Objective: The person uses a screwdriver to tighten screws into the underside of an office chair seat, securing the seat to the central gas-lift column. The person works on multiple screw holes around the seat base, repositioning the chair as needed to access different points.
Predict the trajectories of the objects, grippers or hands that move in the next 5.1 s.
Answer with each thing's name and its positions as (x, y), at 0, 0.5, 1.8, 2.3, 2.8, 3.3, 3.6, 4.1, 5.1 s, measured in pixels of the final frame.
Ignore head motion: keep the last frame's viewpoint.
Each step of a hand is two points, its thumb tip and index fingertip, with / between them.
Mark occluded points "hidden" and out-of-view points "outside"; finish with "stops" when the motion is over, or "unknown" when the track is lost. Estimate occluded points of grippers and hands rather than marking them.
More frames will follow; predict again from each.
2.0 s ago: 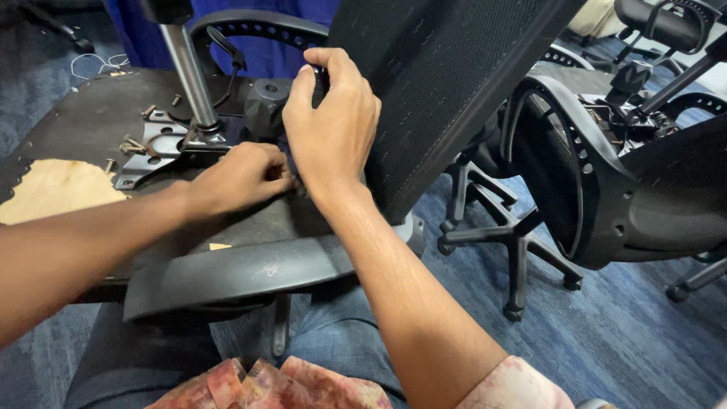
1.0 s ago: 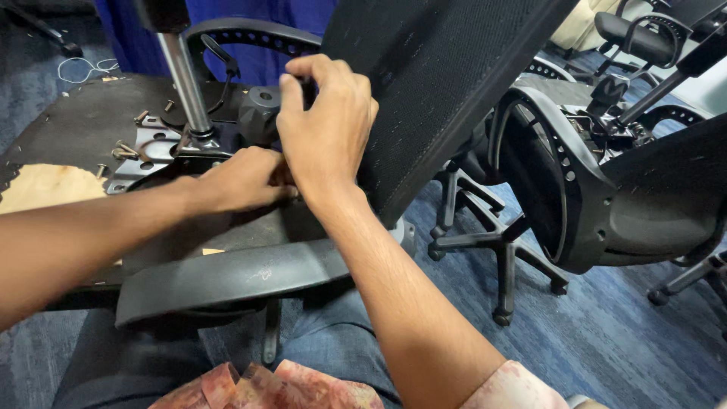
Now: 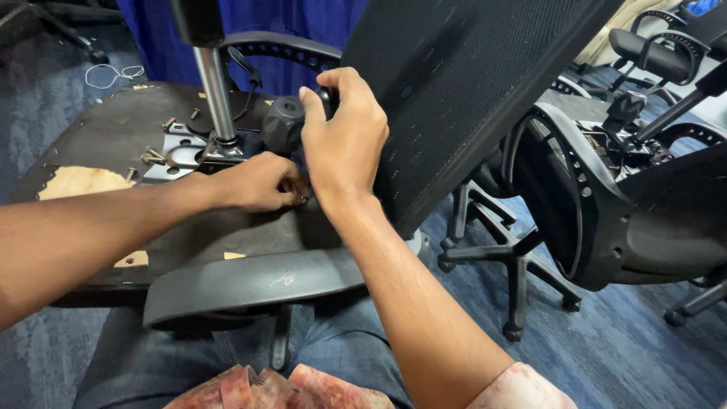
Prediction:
black-handled screwdriver: (323, 119) (325, 119) (320, 118) (317, 123) (314, 128) stops
left hand: (296, 197)/(301, 194) (307, 201)/(299, 183) (293, 202)/(292, 198) (289, 202)/(290, 197) stops
right hand: (307, 87)/(323, 81) (315, 92)/(323, 82) (309, 88)/(314, 77) (302, 89)/(317, 90) (305, 85)/(320, 83) (302, 85)/(315, 83) (303, 83)/(317, 67) (307, 81)/(318, 79) (297, 95)/(311, 94)

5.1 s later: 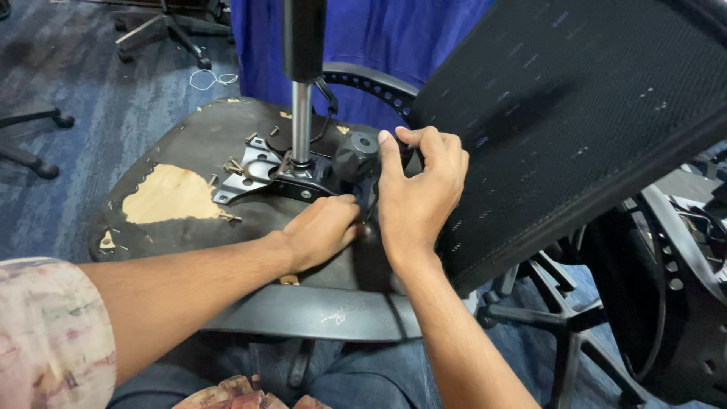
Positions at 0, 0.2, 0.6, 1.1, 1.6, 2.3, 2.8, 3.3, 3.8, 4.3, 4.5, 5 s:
black-handled screwdriver: (392, 176) (388, 178) (393, 175) (396, 175) (396, 174) (402, 179) (401, 178) (400, 176) (406, 175) stops
metal screw: (366, 229) (362, 232) (365, 229) (370, 226) (356, 223) (351, 223) (353, 224) (354, 227) (356, 229) hidden hidden hidden
left hand: (360, 231)/(351, 226) (355, 234)/(358, 229) (360, 232)/(357, 229) (368, 226)/(359, 220) (304, 235)/(293, 235) (346, 223)/(350, 207) (344, 228)/(351, 211) (347, 242)/(359, 212) (341, 237)/(354, 224) (340, 233)/(345, 225) (342, 237)/(347, 226) (342, 225)/(351, 222)
right hand: (386, 141)/(399, 142) (391, 142)/(401, 131) (398, 131)/(408, 123) (400, 135)/(417, 121) (401, 133)/(420, 125) (407, 138)/(426, 131) (403, 138)/(419, 130) (402, 135)/(422, 126) stops

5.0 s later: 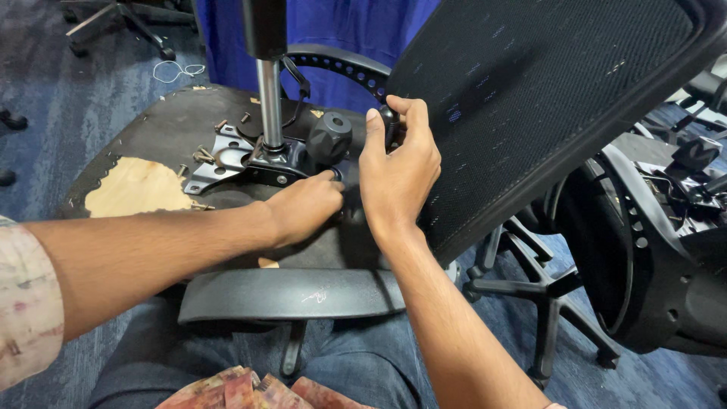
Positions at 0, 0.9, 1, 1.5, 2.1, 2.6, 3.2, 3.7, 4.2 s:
metal screw: hidden hidden hidden hidden hidden (334, 209) (310, 188) (313, 204) hidden
left hand: (319, 213)/(327, 209) (337, 209)/(341, 201) (340, 206)/(344, 198) (332, 208)/(338, 206) (328, 226)/(335, 219) (329, 216)/(328, 212) (304, 197)/(310, 175) (316, 209)/(314, 201) (299, 216)/(282, 203)

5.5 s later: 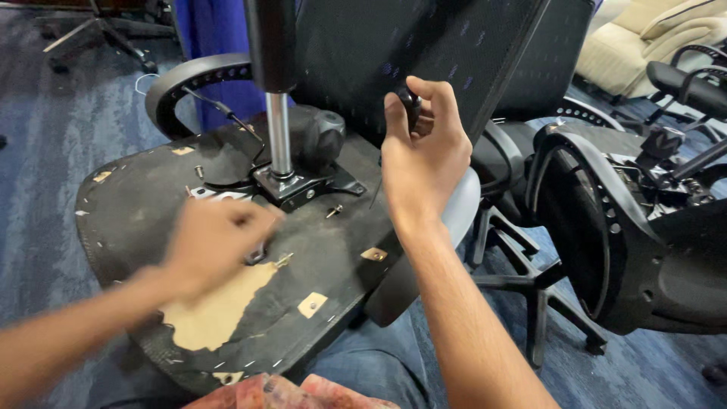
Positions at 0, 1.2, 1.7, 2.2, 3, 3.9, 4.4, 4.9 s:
black-handled screwdriver: (398, 134) (402, 244) (409, 232) (413, 228) (460, 239) (436, 257) (355, 331) (346, 351)
black office chair with torn seat underside: (273, 210) (278, 212) (301, 212) (329, 205) (386, 251) (434, 383) (430, 378) (430, 378)
left hand: (272, 220)/(273, 224) (169, 112)/(153, 107) (140, 142)/(116, 146) (164, 205)/(110, 220) (233, 289)/(204, 251) (267, 383)/outside (309, 368)/(331, 330) (318, 368)/(326, 353)
right hand: (392, 96)/(410, 87) (434, 198)/(438, 190) (455, 169)/(453, 165) (441, 168)/(449, 162) (456, 202)/(476, 183) (454, 206)/(486, 164) (355, 266)/(365, 226) (319, 314)/(339, 272)

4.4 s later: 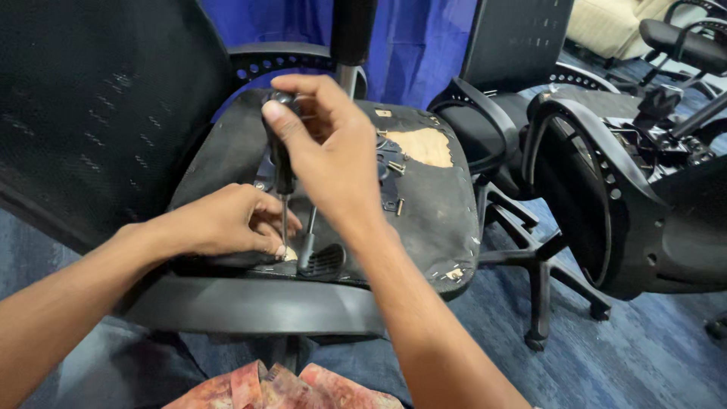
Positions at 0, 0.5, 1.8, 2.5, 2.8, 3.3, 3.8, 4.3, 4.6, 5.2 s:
black-handled screwdriver: (282, 168) (280, 189) (286, 200) (278, 204) (280, 201) (281, 188) (287, 189) (293, 197) stops
left hand: (275, 253)/(295, 232) (283, 254)/(292, 249) (288, 270)/(291, 262) (282, 266)/(291, 258) (288, 269)/(293, 258) (285, 256)/(295, 251) (283, 267)/(290, 260) (286, 264)/(277, 259) (289, 264)/(279, 261) (293, 264)/(297, 251)
right hand: (268, 107)/(275, 84) (251, 151)/(267, 129) (280, 142)/(274, 132) (257, 165)/(271, 158) (259, 160)/(276, 146) (247, 130)/(279, 122) (252, 134)/(275, 126) (257, 149)/(282, 138) (264, 142)/(290, 131) (269, 141)/(295, 132)

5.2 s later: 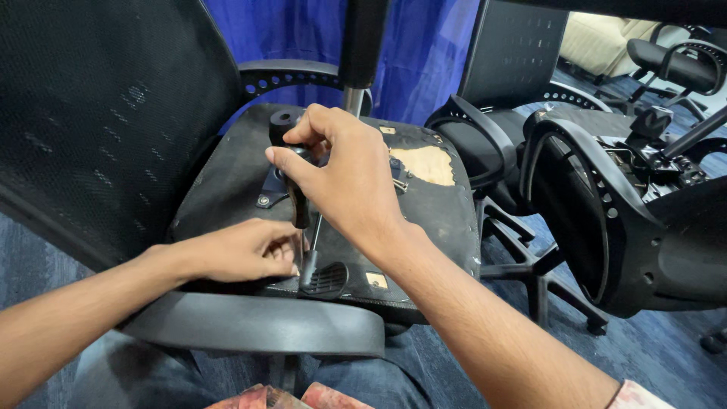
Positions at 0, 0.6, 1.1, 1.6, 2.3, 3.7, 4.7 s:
black-handled screwdriver: (300, 204) (313, 169) (264, 145) (261, 144) (261, 144) (257, 139) (264, 138)
metal screw: (295, 266) (271, 234) stops
left hand: (293, 272)/(297, 259) (245, 219)/(249, 201) (266, 205)/(265, 192) (268, 203)/(266, 195) (268, 202)/(268, 192) (270, 204)/(268, 195) (272, 201)/(260, 198)
right hand: (274, 153)/(299, 145) (307, 139)/(324, 101) (260, 120)/(259, 82) (254, 120)/(246, 83) (237, 101)/(267, 91) (235, 94)/(237, 81) (236, 108)/(245, 103)

